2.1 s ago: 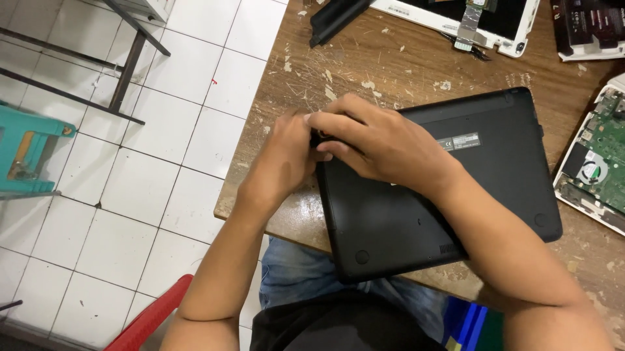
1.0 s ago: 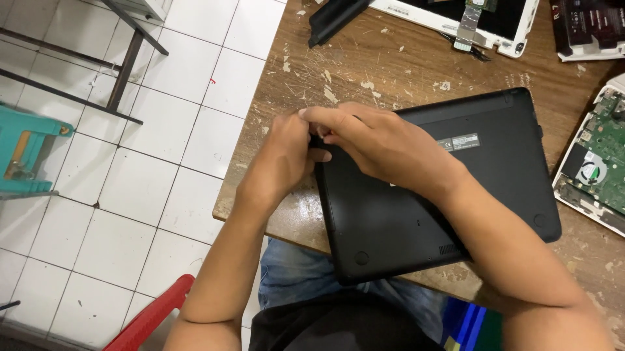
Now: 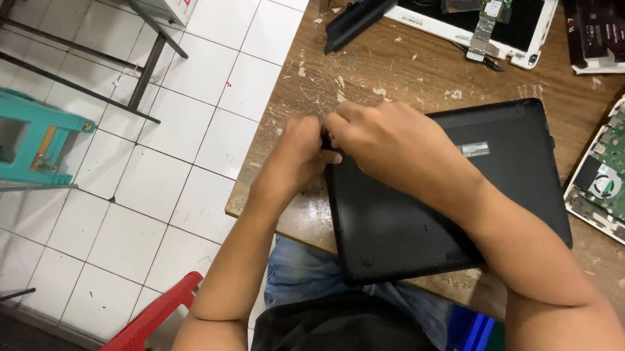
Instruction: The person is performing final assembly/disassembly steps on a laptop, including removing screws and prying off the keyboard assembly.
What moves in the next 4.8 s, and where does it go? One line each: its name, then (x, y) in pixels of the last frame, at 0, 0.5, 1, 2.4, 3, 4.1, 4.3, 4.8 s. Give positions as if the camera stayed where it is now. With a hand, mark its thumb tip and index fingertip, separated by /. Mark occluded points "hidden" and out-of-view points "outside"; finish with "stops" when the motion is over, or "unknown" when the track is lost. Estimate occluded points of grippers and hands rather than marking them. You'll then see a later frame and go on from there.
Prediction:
orange and black screwdriver: hidden (328, 137) (331, 139) (346, 129) (369, 116) (373, 118) (371, 120) (365, 119)
left hand: (336, 160)/(328, 148) (336, 160)/(328, 151) (333, 157)/(328, 150) (334, 156)/(316, 152) (332, 144)/(329, 132) (310, 135)/(318, 137) (320, 136)/(320, 136) (327, 152)/(324, 142)
right hand: (360, 128)/(354, 137) (355, 127)/(350, 136) (358, 126)/(359, 137) (334, 132)/(376, 132) (354, 120)/(372, 113) (356, 122)/(380, 118) (354, 123)/(376, 118) (349, 121)/(370, 118)

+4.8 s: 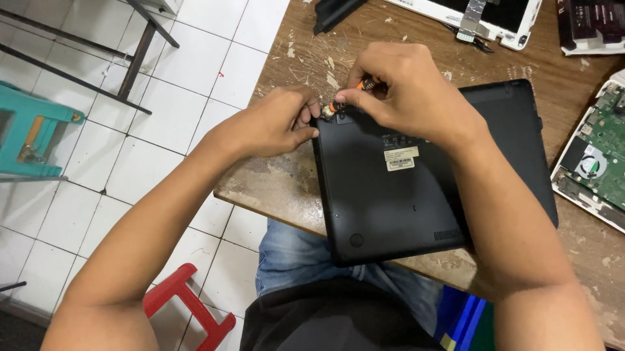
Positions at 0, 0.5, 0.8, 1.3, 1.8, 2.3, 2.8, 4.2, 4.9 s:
orange and black screwdriver: (353, 94) (351, 98) (338, 109) hidden hidden hidden hidden (336, 110) (347, 98)
left hand: (316, 132)/(313, 122) (313, 133)/(307, 128) (309, 131)/(312, 127) (302, 121)/(299, 127) (315, 134)/(303, 114) (315, 137)/(307, 115) (314, 138)/(306, 115) (316, 137)/(318, 111) (319, 117)/(306, 117)
right hand: (336, 97)/(357, 93) (335, 101)/(358, 93) (324, 109)/(358, 108) (341, 104)/(331, 121) (350, 108)/(345, 125) (353, 106)/(343, 120) (352, 107)/(336, 116) (336, 111)/(355, 106) (331, 104)/(346, 87)

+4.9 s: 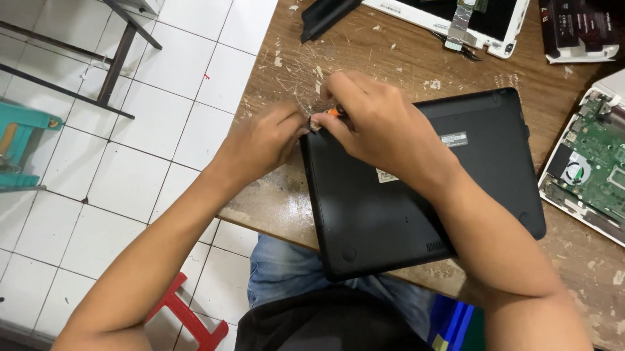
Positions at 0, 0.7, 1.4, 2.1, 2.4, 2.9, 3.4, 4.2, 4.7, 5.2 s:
orange and black screwdriver: (336, 112) (332, 120) (321, 122) (313, 121) (325, 116) (317, 122) (314, 123) (311, 122) hidden hidden
left hand: (307, 129)/(295, 129) (299, 127)/(296, 134) (308, 130)/(294, 129) (306, 132)/(310, 125) (312, 131)/(302, 123) (312, 133)/(313, 117) (309, 132)/(319, 112) (311, 131)/(303, 125) (305, 141)/(312, 112) (306, 137)/(309, 118)
right hand: (319, 118)/(334, 101) (309, 131)/(344, 110) (307, 125)/(343, 128) (312, 123)/(328, 121) (303, 127)/(343, 109) (312, 133)/(331, 112) (319, 128)/(329, 111) (310, 125)/(331, 125) (303, 124)/(323, 122) (307, 124)/(324, 122)

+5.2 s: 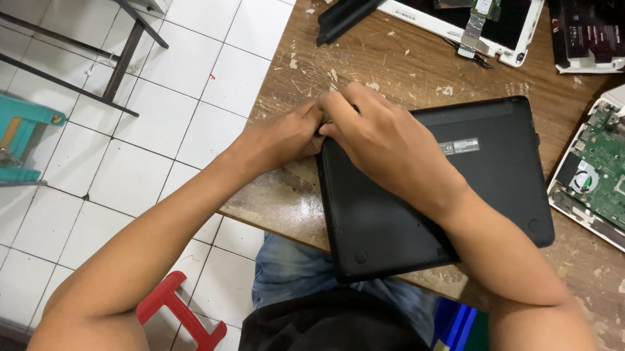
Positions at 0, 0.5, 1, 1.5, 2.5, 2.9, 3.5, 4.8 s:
orange and black screwdriver: hidden hidden (358, 106) (361, 111) (392, 95) (387, 96) (378, 104) (378, 197)
left hand: (318, 139)/(322, 120) (320, 140)/(318, 120) (323, 136)/(322, 129) (325, 131)/(319, 130) (333, 122)/(315, 128) (341, 119)/(321, 130) (353, 143)/(341, 137) (354, 261)/(325, 225)
right hand: (325, 125)/(343, 124) (328, 126)/(347, 132) (351, 114)/(350, 94) (355, 116)/(354, 99) (383, 95)/(392, 76) (373, 97)/(389, 81) (359, 110)/(376, 85) (363, 198)/(379, 173)

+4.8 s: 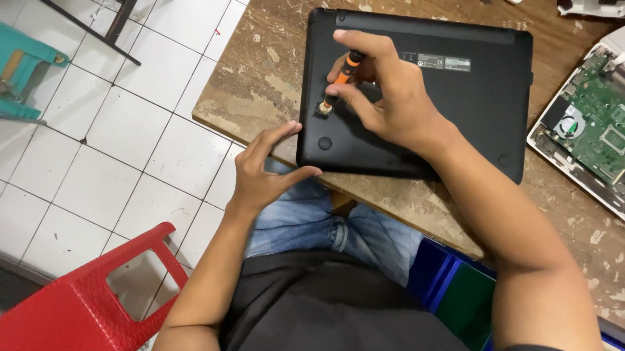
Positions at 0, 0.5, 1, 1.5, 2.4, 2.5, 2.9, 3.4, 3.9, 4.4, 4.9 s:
orange and black screwdriver: (342, 78) (329, 60) (319, 71) (328, 60) (308, 53) (310, 64) (311, 61) (316, 56) (318, 56) (327, 59) (321, 61)
left hand: (321, 170)/(294, 125) (314, 154)/(290, 124) (294, 134)/(277, 104) (319, 67)/(319, 34) (320, 67)/(287, 16) (320, 66)/(309, 49) (311, 63)/(312, 45) (342, 65)/(318, 46) (328, 58)/(318, 45) (335, 53)/(336, 45) (318, 43)/(326, 37)
right hand: (330, 86)/(341, 40) (319, 73)/(338, 22) (305, 87)/(316, 38) (312, 79)/(331, 31) (300, 84)/(311, 26) (303, 88)/(310, 38) (308, 85)/(305, 74) (305, 90)/(320, 66) (313, 86)/(315, 76) (324, 69)/(310, 77) (322, 77)/(314, 86)

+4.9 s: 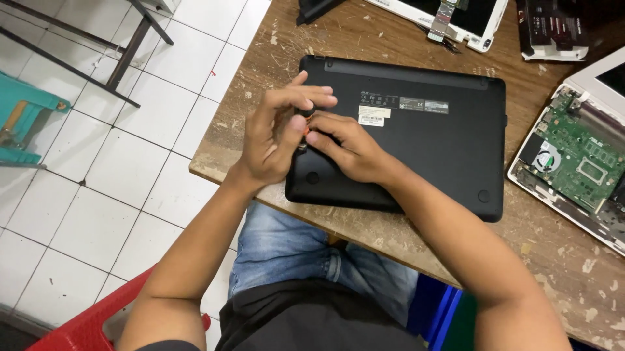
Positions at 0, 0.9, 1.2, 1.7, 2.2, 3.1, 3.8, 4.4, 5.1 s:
left hand: (302, 118)/(309, 110) (330, 129)/(302, 119) (305, 124)/(314, 118) (321, 143)/(312, 115) (329, 144)/(316, 112) (319, 131)/(303, 118) (303, 124)/(310, 114) (318, 128)/(317, 117) (316, 129)/(296, 119)
right hand: (310, 135)/(303, 142) (297, 151)/(302, 129) (313, 136)/(303, 137) (302, 139)/(298, 133) (306, 141)/(302, 130) (298, 152)/(298, 133) (310, 136)/(297, 134) (290, 154)/(297, 132) (294, 151)/(305, 139)

